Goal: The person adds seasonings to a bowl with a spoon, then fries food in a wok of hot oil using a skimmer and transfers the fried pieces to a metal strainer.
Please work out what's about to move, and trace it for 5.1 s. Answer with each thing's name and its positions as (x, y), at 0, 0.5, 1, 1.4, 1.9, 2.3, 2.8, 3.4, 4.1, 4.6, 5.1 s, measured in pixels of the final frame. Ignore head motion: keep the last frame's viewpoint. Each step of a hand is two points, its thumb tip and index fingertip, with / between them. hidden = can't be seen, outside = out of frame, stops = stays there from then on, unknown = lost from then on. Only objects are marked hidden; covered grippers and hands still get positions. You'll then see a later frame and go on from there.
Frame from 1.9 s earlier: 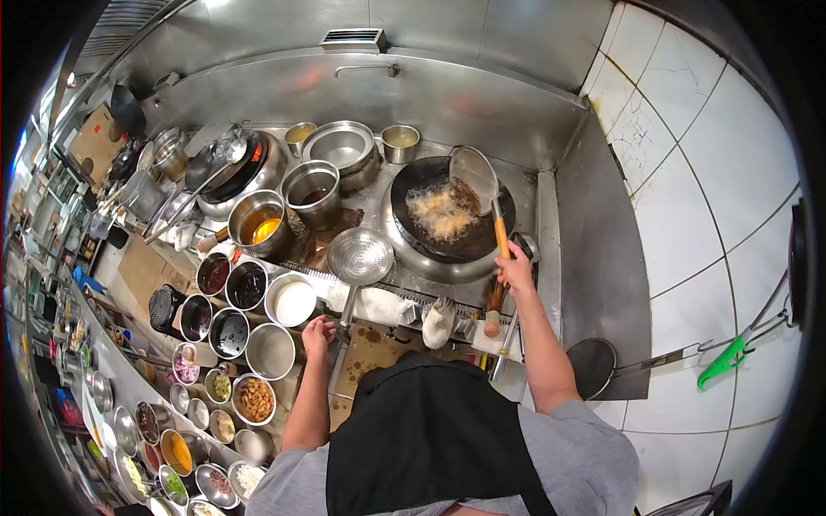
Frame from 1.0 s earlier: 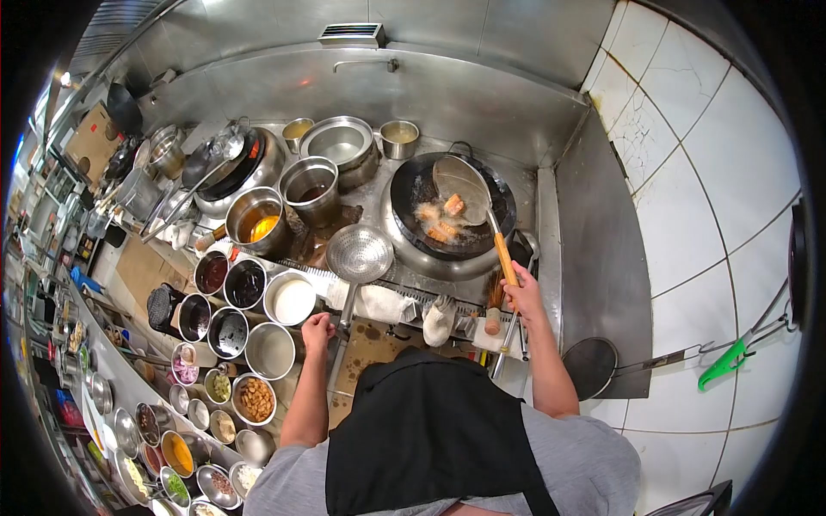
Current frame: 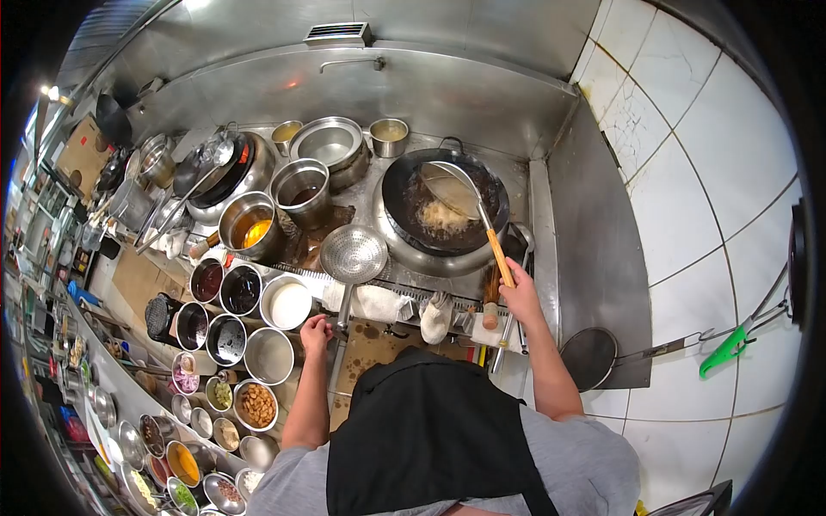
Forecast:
mesh skimmer with wooden handle: (461, 196) (449, 192) (472, 180) (486, 179) (449, 183) (455, 180) (476, 174) (467, 188) (444, 201) (492, 189) (465, 199)
golden fried food pieces: (443, 215) (437, 214) (440, 213) (443, 206) (428, 200) (435, 209) (443, 212) (444, 210) (442, 212) (446, 208) (429, 208)
right hand: (502, 288)/(504, 262) (487, 279)/(493, 251) (506, 279)/(516, 252) (505, 255)/(516, 235) (491, 257)/(494, 238) (495, 277)/(502, 249) (508, 272)/(515, 246) (501, 268)/(506, 248) (491, 297)/(496, 268) (512, 287)/(521, 264) (494, 278)/(496, 261)

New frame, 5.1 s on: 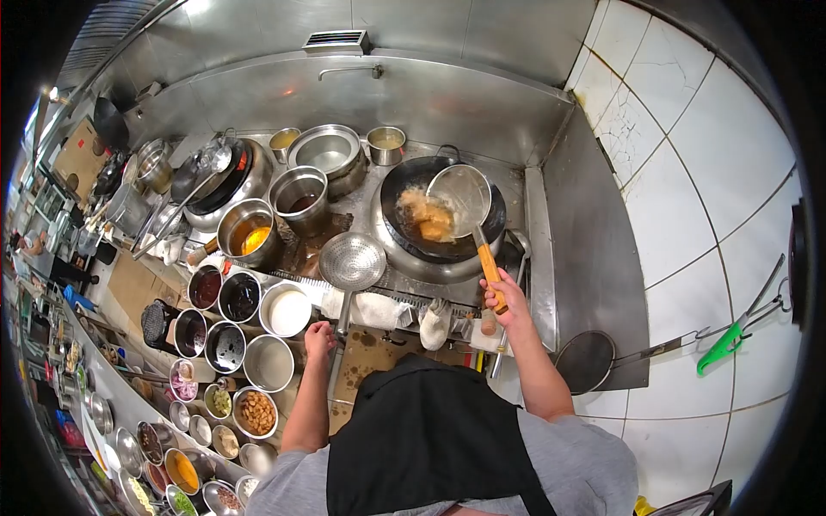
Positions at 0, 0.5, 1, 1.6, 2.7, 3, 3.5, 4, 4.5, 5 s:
mesh skimmer with wooden handle: (463, 206) (469, 184) (457, 185) (456, 190) (488, 202) (459, 211) (444, 212) (437, 214) (358, 216) (267, 177)
perforated metal strainer ladle: (351, 266) (351, 266) (351, 266) (351, 266) (350, 268) (352, 264) (369, 264) (384, 263) (353, 263) (352, 272)
golden fried food pieces: (429, 215) (432, 206) (425, 204) (436, 223) (452, 220) (428, 221) (415, 223) (409, 225) (354, 260) (343, 268)
left hand: (327, 323)/(326, 323) (326, 323)/(326, 324) (323, 327)/(323, 327) (324, 324)/(324, 323) (353, 305)/(353, 312) (359, 310)/(356, 315) (372, 310)/(371, 317) (387, 305)/(385, 313) (360, 313)/(357, 317) (353, 310)/(356, 317)
right hand: (493, 283)/(494, 267) (492, 273)/(500, 251) (484, 257)/(492, 239) (501, 282)/(504, 256) (511, 278)/(519, 259) (498, 284)/(497, 266) (485, 301)/(488, 277) (478, 316)/(483, 290) (449, 330)/(449, 295) (314, 221)/(312, 212)

